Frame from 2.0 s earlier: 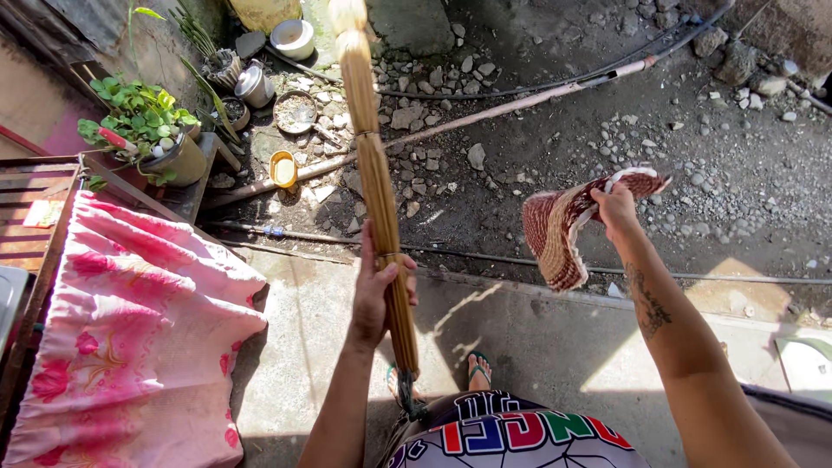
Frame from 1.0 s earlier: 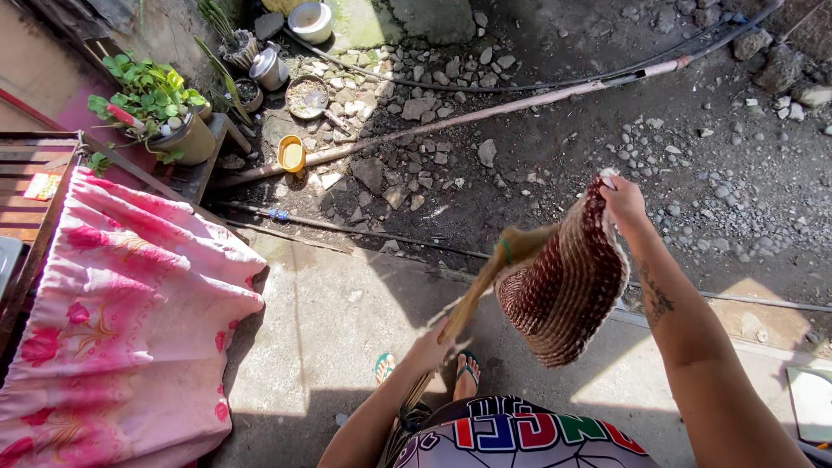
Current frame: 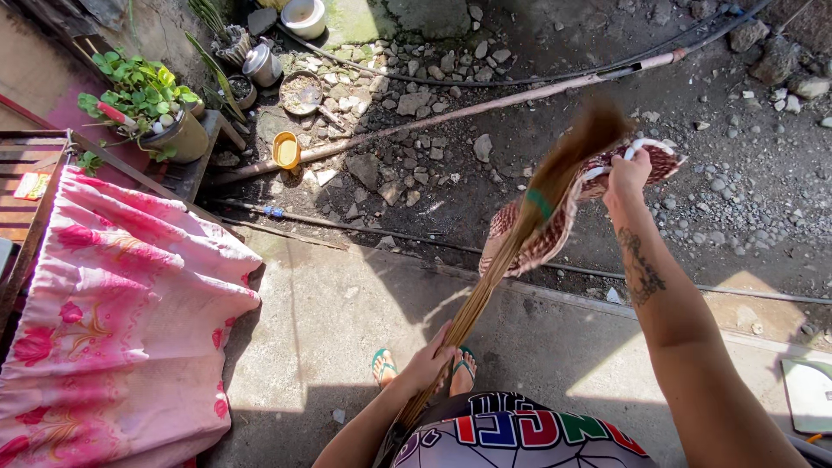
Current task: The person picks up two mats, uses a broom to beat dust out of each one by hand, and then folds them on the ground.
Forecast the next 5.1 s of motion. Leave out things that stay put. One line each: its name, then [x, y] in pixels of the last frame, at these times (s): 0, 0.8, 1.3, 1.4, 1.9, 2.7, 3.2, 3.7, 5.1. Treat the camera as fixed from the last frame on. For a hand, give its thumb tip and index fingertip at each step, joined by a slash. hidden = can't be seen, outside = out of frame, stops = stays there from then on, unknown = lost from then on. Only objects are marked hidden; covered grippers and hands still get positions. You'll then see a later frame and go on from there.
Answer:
straw broom: [501, 266] [466, 312] [406, 257] [408, 264] [389, 188] [522, 309] [507, 219] [431, 185] [502, 303]
maroon and beige woven oval mat: [559, 214] [571, 243] [539, 216] [541, 225] [543, 211] [574, 182] [567, 195] [573, 203] [556, 175]
left hand: [453, 347]/[445, 319] [442, 374]/[433, 351] [412, 335]/[394, 314] [413, 339]/[396, 318] [408, 312]/[393, 276] [457, 382]/[454, 355] [468, 351]/[456, 319] [437, 307]/[424, 280] [468, 357]/[460, 333]
right hand: [612, 159]/[621, 148] [600, 185]/[598, 177] [609, 170]/[618, 182] [603, 173]/[614, 183] [609, 169]/[599, 152] [635, 135]/[626, 119] [627, 142]/[617, 125] [635, 158]/[624, 140] [612, 132]/[602, 109]

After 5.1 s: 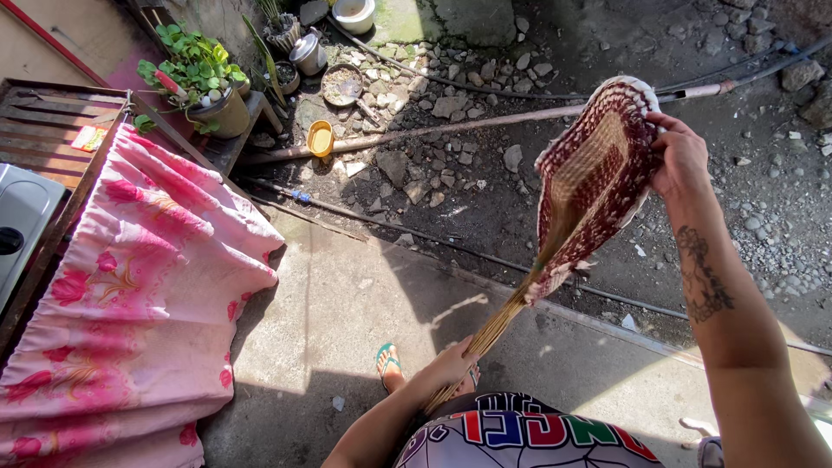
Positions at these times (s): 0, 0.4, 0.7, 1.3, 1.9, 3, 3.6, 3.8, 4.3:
straw broom: [517, 302] [487, 182] [462, 315] [335, 326] outside outside outside outside outside
maroon and beige woven oval mat: [591, 179] [582, 209] [586, 233] [490, 271] [384, 360] outside outside outside outside
left hand: [477, 350]/[471, 326] [462, 308]/[452, 282] [449, 360]/[437, 343] [347, 357]/[356, 338] outside outside outside outside outside
right hand: [656, 142]/[648, 117] [653, 167]/[643, 146] [642, 172]/[632, 151] [533, 242]/[521, 224] [419, 289]/[404, 289] outside outside outside outside

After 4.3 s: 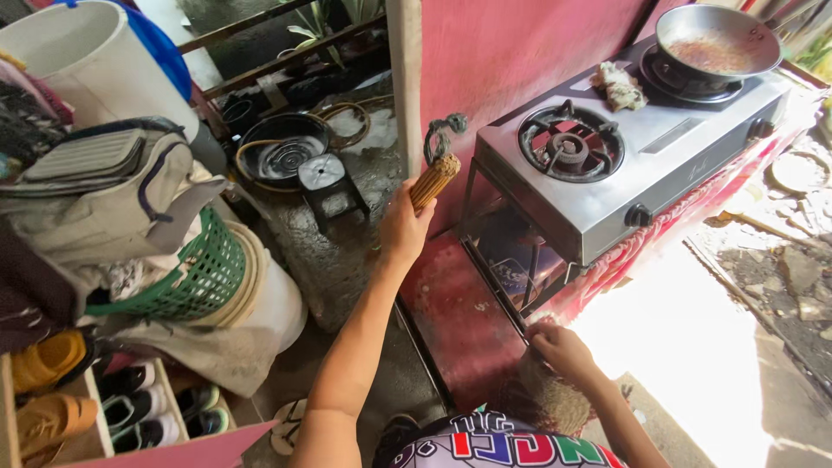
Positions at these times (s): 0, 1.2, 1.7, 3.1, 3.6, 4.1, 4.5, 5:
straw broom: [422, 192] [422, 48] [435, 77] hidden [440, 67] [444, 25] stops
maroon and beige woven oval mat: [559, 390] [538, 331] [534, 329] [530, 334] [533, 340] [554, 369] [567, 390] [567, 437]
left hand: [433, 201]/[417, 181] outside outside unknown
right hand: [536, 337]/[529, 333] [506, 305]/[508, 300] [503, 302]/[504, 298] [504, 302]/[507, 298] [518, 309]/[519, 304] [570, 347]/[573, 341] [620, 408]/[629, 401] outside

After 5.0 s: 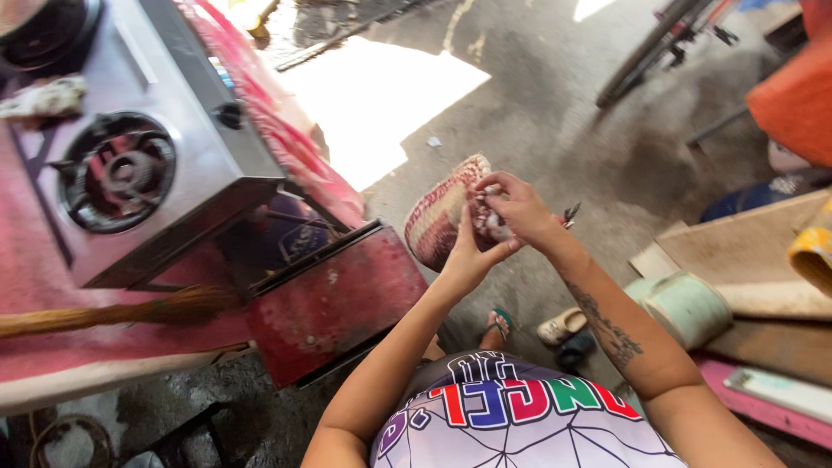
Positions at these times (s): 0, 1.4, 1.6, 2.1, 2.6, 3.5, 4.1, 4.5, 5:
maroon and beige woven oval mat: [452, 214] [541, 289] [564, 284] [661, 292] [640, 288] [571, 292] [555, 296] [551, 300] [616, 247]
pale green plastic container: [682, 312] [682, 312] [682, 312] [682, 312] [682, 312] [660, 288] [676, 191] [691, 189] [685, 188]
left hand: [508, 246]/[465, 203] [528, 269]/[538, 244] [546, 269]/[553, 241] [632, 298]/[621, 271] [611, 305]/[598, 282] [537, 326]/[526, 305] [528, 338]/[509, 321] [527, 346]/[507, 330] [600, 277]/[581, 257]
right hand: [488, 196]/[480, 187] [611, 347]/[623, 320] [632, 344]/[634, 324] [719, 339]/[713, 336] [684, 349]/[679, 345] [662, 318]/[662, 313] [668, 226]/[667, 225] [670, 216]/[665, 219] [651, 272]/[644, 274]

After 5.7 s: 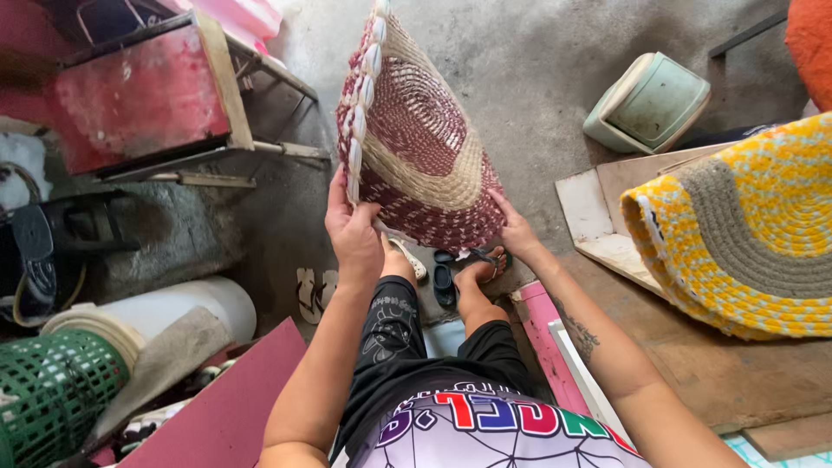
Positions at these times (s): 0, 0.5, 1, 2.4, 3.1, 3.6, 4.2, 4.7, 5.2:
maroon and beige woven oval mat: [413, 143] [352, 226] [280, 273] [406, 253] [398, 259] [322, 287] [335, 293] [318, 350] [405, 274]
left hand: [373, 203]/[354, 158] [315, 258]/[297, 217] [213, 327]/[199, 292] [360, 301]/[348, 263] [356, 307]/[341, 272] [300, 343]/[290, 331] [347, 368]/[346, 363] [351, 390]/[354, 390] [448, 295]/[453, 295]
right hand: [496, 224]/[491, 189] [454, 268]/[446, 249] [387, 320]/[373, 300] [482, 310]/[480, 289] [489, 301]/[484, 283] [375, 265]/[369, 258] [328, 284]/[330, 286] [309, 289]/[315, 294] [413, 185]/[410, 186]

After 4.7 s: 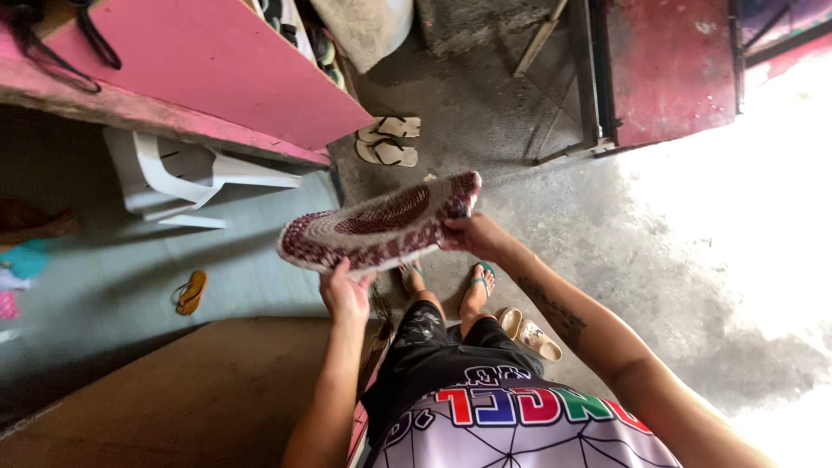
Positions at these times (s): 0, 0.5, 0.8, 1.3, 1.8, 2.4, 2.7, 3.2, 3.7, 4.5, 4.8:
maroon and beige woven oval mat: [383, 224] [406, 222] [406, 222] [406, 222] [406, 222] [406, 222] [406, 222] [406, 222] [406, 222] [406, 222] [405, 205]
left hand: [346, 261]/[341, 256] [424, 330]/[422, 329] [425, 317]/[424, 309] [425, 322]/[424, 314] [422, 311]/[421, 304] [444, 274]/[444, 265] [431, 274]/[430, 266] [419, 239]/[418, 235] [407, 193]/[406, 193] [388, 136]/[385, 136] [375, 133]/[379, 130]
right hand: [449, 221]/[442, 223] [531, 306]/[527, 295] [535, 283]/[533, 274] [517, 282]/[514, 274] [544, 282]/[541, 272] [569, 311]/[568, 304] [559, 298]/[557, 290] [514, 227]/[510, 221] [452, 177]/[449, 173] [422, 146]/[427, 142] [409, 160]/[413, 159]

